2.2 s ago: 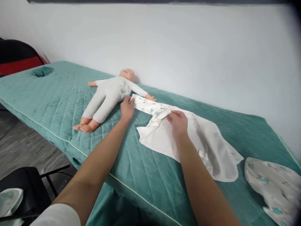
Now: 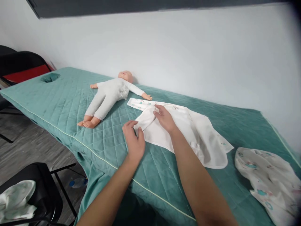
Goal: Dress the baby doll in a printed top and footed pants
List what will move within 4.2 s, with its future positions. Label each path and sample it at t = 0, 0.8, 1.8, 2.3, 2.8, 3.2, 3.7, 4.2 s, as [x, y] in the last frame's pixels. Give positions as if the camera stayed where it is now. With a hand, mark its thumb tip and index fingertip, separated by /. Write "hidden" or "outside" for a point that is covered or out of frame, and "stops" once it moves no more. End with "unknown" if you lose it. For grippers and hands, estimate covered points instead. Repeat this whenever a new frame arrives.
baby doll with white cloth body: [113, 90] [113, 90] [113, 90] [113, 90] [113, 90] [113, 90] [113, 90] [120, 89]
printed long-sleeved baby top: [181, 131] [177, 131] [182, 133] [177, 134] [177, 133] [175, 128] stops
left hand: [139, 127]/[138, 123] [149, 133]/[152, 132] [180, 130]/[181, 125] [197, 124]/[196, 123] [196, 123]/[196, 119] [191, 140]/[196, 134] [99, 93]/[98, 89] [109, 86]/[115, 94]
right hand: [154, 111]/[154, 105] [214, 128]/[216, 128] [210, 126]/[211, 123] [225, 133]/[228, 136] [219, 124]/[221, 119] [200, 127]/[199, 120] [132, 83]/[140, 77] [126, 71]/[136, 70]

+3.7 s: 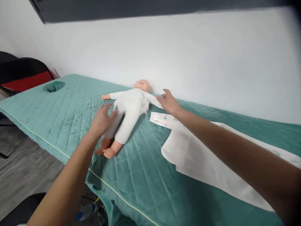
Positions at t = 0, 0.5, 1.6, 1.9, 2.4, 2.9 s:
baby doll with white cloth body: [130, 103] [140, 104] [224, 142] [219, 142] [237, 152] [243, 157]
printed long-sleeved baby top: [221, 157] [221, 157] [216, 157] [208, 158] [202, 154] [203, 155]
left hand: [117, 110]/[114, 104] [131, 103]/[137, 110] [194, 133]/[194, 131] [186, 131]/[184, 130] [182, 124]/[178, 121] [177, 120]/[174, 122]
right hand: [156, 96]/[163, 90] [147, 82]/[156, 81] [230, 110]/[229, 105] [186, 123]/[185, 117] [194, 125]/[194, 120] [197, 129]/[199, 125]

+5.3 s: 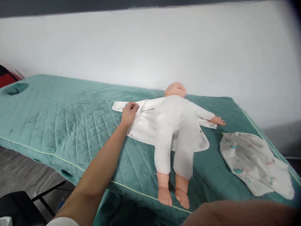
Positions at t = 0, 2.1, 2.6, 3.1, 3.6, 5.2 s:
baby doll with white cloth body: [176, 118] [175, 119] [164, 114] [162, 116] [160, 117] [153, 114]
printed long-sleeved baby top: [158, 126] [156, 123] [153, 120] [153, 115] [153, 109] [173, 126]
left hand: [138, 105]/[138, 106] [141, 107]/[139, 109] [150, 95]/[147, 99] [163, 99]/[162, 99] [175, 120]/[178, 116] [183, 108]/[188, 106]

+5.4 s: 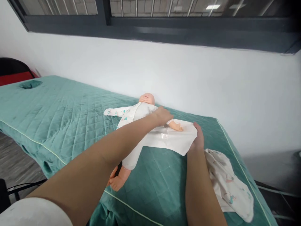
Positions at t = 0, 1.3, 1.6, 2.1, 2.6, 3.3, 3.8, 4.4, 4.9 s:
printed long-sleeved baby top: [158, 133] [150, 127] [146, 127] [143, 124] [144, 121] [139, 120] stops
left hand: [165, 123]/[168, 121] [163, 113]/[162, 111] [160, 122]/[167, 110] [154, 105]/[157, 103] [153, 102]/[151, 106] [122, 119]/[124, 119] [122, 118]/[124, 120] [120, 128]/[122, 127] [118, 140]/[120, 137]
right hand: [192, 120]/[185, 125] [157, 126]/[157, 117] [152, 130]/[152, 119] [152, 131]/[148, 120] [147, 135]/[151, 126] [150, 139]/[148, 131] [148, 144]/[147, 139] [152, 145]/[156, 142] [150, 146]/[154, 143]

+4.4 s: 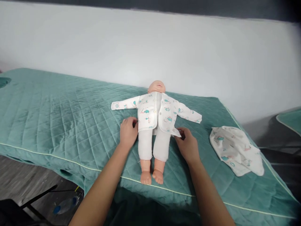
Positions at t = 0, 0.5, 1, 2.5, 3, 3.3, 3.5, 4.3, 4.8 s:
baby doll with white cloth body: [156, 115] [156, 115] [156, 115] [157, 115] [160, 109] stops
printed long-sleeved baby top: [158, 113] [157, 113] [158, 114] [158, 113] [160, 108] stops
left hand: [137, 122]/[138, 121] [137, 135]/[139, 131] [132, 134]/[132, 134] [144, 101]/[150, 103] unknown
right hand: [175, 133]/[176, 129] [173, 134]/[174, 131] [178, 136]/[178, 127] [178, 107]/[173, 104] [183, 103]/[177, 98] [183, 102]/[177, 98] [183, 101]/[176, 97] [199, 106]/[198, 103] [203, 110]/[205, 107]

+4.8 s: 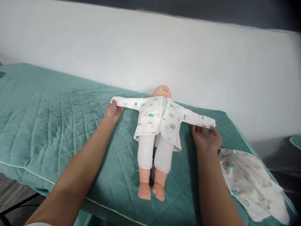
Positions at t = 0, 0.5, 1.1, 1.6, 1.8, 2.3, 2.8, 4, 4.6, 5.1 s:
printed long-sleeved baby top: [159, 118] [161, 120] [161, 120] [159, 121] [159, 124] [161, 129] stops
printed footed baby pants: [249, 183] [249, 183] [249, 183] [249, 183] [249, 183] [245, 181] hidden hidden hidden outside
left hand: [114, 99]/[117, 97] [116, 103]/[112, 96] [148, 139]/[150, 127] unknown
right hand: [209, 126]/[211, 123] [210, 169]/[220, 159] [179, 156]/[184, 143] [203, 148]/[201, 151] [238, 172]/[242, 169] [255, 185]/[263, 190] unknown

